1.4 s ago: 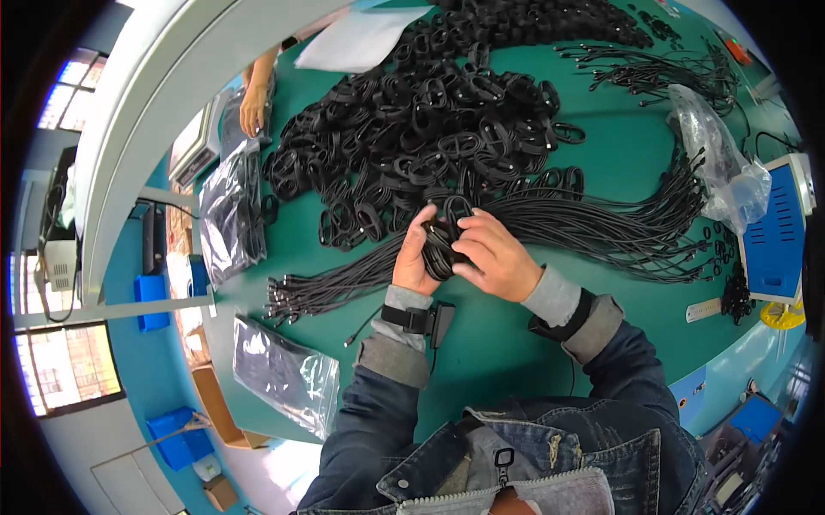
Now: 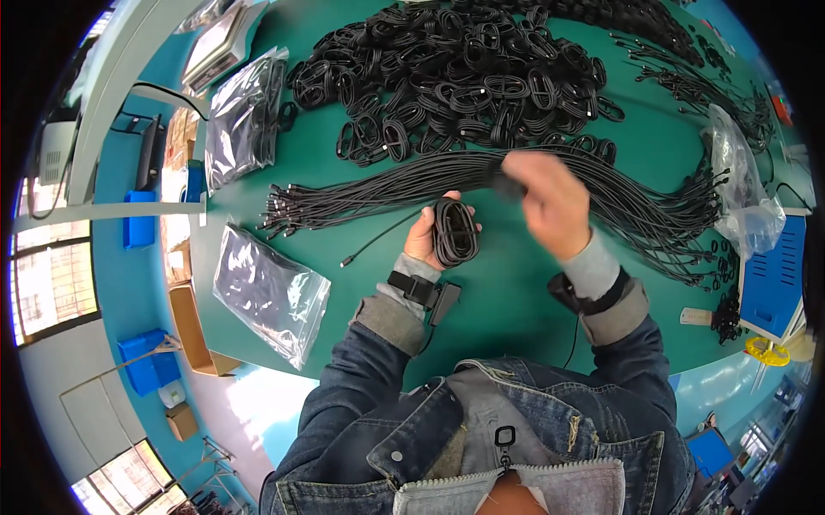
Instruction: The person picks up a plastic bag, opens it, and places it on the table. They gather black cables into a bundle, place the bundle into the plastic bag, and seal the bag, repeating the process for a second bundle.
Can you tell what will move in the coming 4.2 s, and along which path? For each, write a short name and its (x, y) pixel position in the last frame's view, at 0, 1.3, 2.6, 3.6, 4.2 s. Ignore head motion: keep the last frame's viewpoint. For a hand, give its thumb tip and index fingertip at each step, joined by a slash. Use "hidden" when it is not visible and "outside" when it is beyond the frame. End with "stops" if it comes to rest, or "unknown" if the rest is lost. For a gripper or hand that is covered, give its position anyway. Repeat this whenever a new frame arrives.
bundle of coiled black cables: (454, 232) (390, 301) (385, 314) (305, 280) hidden
left hand: (419, 207)/(454, 192) (371, 292)/(377, 274) (381, 302)/(380, 281) (309, 336)/(305, 333) (320, 335)/(316, 331)
right hand: (526, 186)/(510, 161) (392, 329)/(399, 284) (384, 328)/(392, 290) (313, 309)/(319, 267) (323, 304)/(339, 273)

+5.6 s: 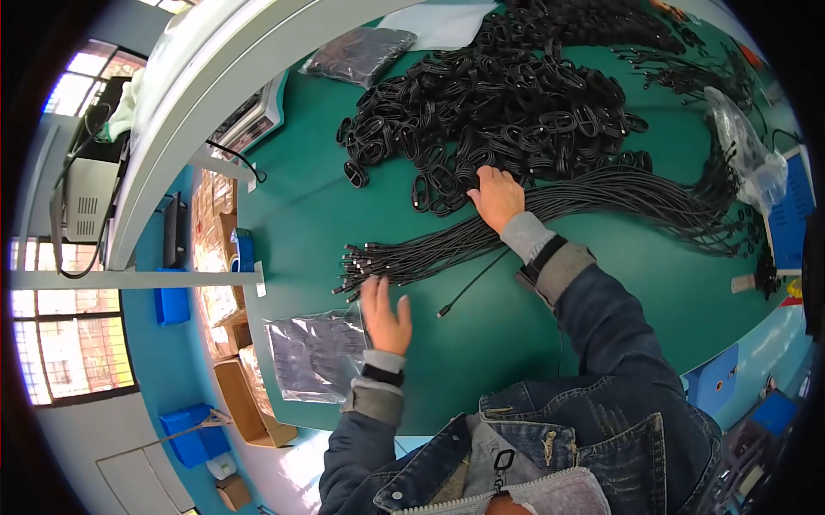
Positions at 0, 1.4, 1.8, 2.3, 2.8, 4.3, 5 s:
bundle of coiled black cables: hidden (415, 269) (415, 281) (420, 280) (429, 294) (469, 346) (477, 340)
left hand: (396, 302)/(380, 279) (379, 250)/(400, 238) (383, 265)/(402, 252) (389, 266)/(408, 248) (401, 282)/(417, 259) (459, 335)/(443, 314) (472, 330)/(460, 304)
right hand: (469, 194)/(481, 180) (423, 214)/(421, 206) (426, 229)/(432, 212) (431, 239)/(426, 224) (472, 168)/(468, 151) (480, 367)/(466, 321) (486, 363)/(476, 310)

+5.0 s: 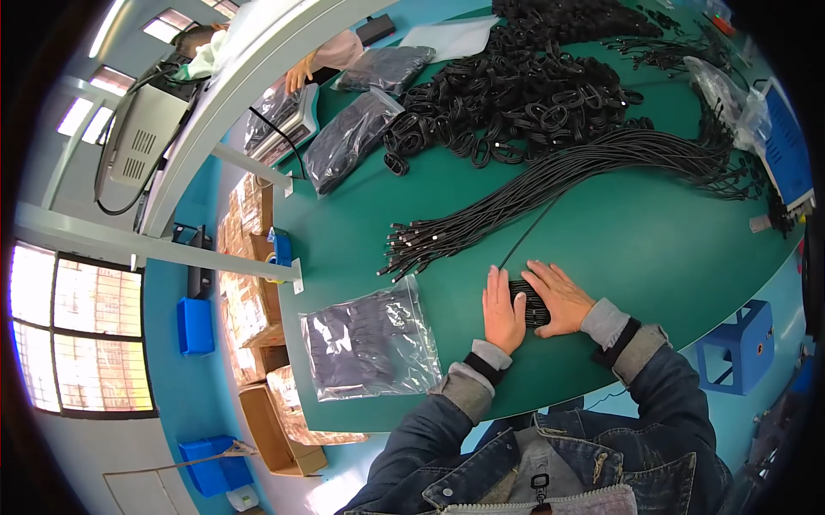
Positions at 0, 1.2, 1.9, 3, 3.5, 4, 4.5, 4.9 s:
bundle of coiled black cables: (530, 304) (528, 307) (523, 300) (419, 355) (413, 358) hidden hidden hidden
left hand: (523, 295)/(508, 271) (522, 296)/(508, 272) (501, 306)/(471, 290) (431, 372)/(427, 372) (438, 374)/(433, 378) (451, 374)/(449, 391) (439, 378)/(440, 400) (431, 377)/(434, 393)
right hand: (540, 329)/(526, 271) (535, 324)/(528, 276) (534, 315)/(526, 272) (432, 365)/(409, 333) (433, 364)/(410, 334) (433, 354)/(421, 334) (426, 359)/(421, 343) (430, 366)/(428, 356)

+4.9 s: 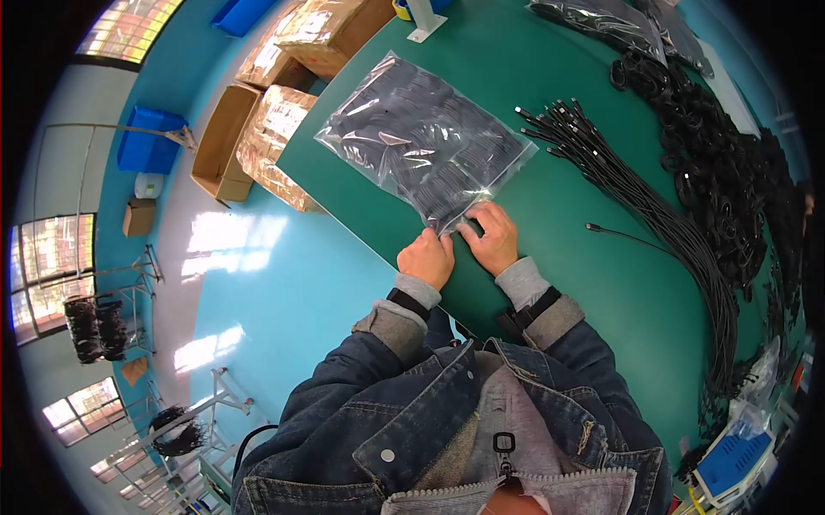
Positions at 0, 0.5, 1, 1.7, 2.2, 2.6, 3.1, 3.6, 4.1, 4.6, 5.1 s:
clear plastic zip bag of black cables: (424, 142) (424, 144) (429, 144) (423, 152) (437, 163) (435, 173) (433, 172) (424, 164) stops
left hand: (448, 233)/(432, 247) (452, 244)/(441, 254) (443, 240)/(433, 246) (437, 248)/(425, 259) (512, 133)/(516, 131) (516, 157)/(515, 159) (520, 149)/(518, 152) (510, 159)/(506, 161) (493, 166)/(493, 164) (509, 163)/(501, 160) (500, 153)/(495, 157)
right hand: (462, 225)/(471, 217) (455, 212)/(463, 209) (460, 206)/(472, 200) (499, 175)/(504, 174) (510, 147)/(511, 151) (517, 160)/(515, 165) (488, 172)/(488, 176) (492, 170)/(489, 172) (488, 172)/(484, 176) (490, 167)/(484, 173) (491, 164)/(486, 170)

